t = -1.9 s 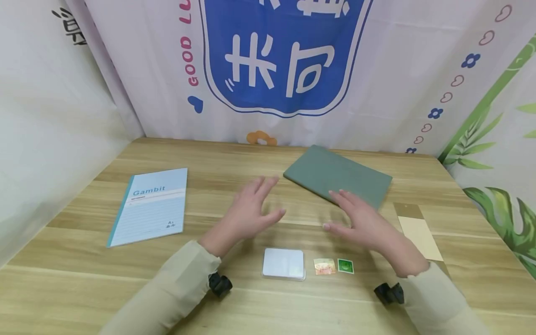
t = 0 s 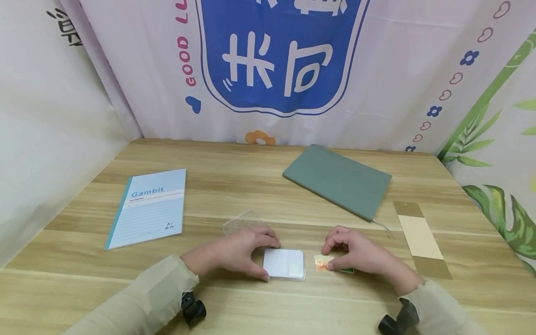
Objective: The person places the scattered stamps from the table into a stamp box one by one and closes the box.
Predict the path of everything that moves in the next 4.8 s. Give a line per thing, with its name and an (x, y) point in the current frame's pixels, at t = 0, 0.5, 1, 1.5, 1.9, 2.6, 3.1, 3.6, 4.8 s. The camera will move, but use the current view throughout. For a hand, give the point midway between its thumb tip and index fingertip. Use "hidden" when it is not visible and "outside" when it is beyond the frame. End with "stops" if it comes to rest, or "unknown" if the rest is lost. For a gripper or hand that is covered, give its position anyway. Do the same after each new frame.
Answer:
orange and yellow stamp: (324, 263) (323, 261) (322, 260) (319, 251) (305, 250) (288, 256) (282, 258) (279, 259) (278, 260)
right hand: (317, 260) (318, 260) (317, 256) (316, 246) (302, 244) (287, 250) (280, 251) (276, 252) (309, 244)

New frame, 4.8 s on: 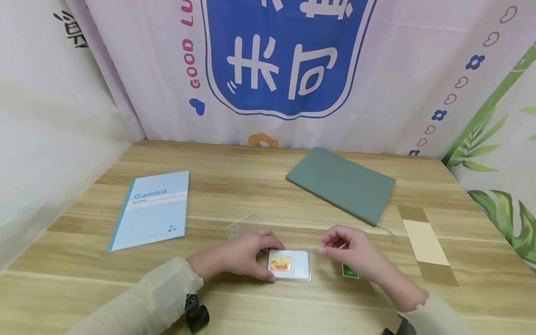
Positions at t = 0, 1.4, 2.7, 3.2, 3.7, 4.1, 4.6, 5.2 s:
green stamp: (350, 271) (351, 269) (351, 269) (351, 270) (345, 264) (328, 261) (310, 262) (303, 265)
right hand: (313, 248) (342, 268) (338, 266) (340, 264) (338, 258) (324, 257) (306, 258) (297, 257)

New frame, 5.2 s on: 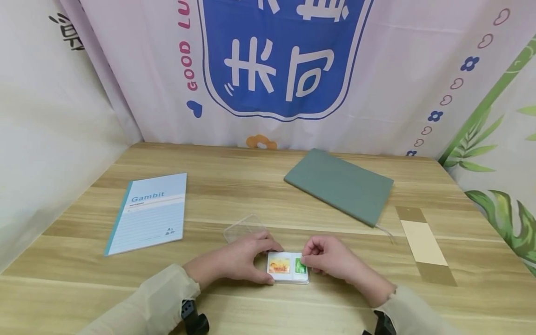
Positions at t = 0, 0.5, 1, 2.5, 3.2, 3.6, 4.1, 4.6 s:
clear plastic box lid: (245, 229) (245, 229) (245, 229) (244, 234) (249, 236) (259, 238) (274, 245) (286, 260)
left hand: (272, 266) (273, 265) (255, 243) (233, 236) (240, 237) (248, 238) (262, 246) (272, 257)
right hand: (295, 259) (294, 259) (292, 239) (246, 229) (253, 231) (263, 232) (278, 241) (290, 256)

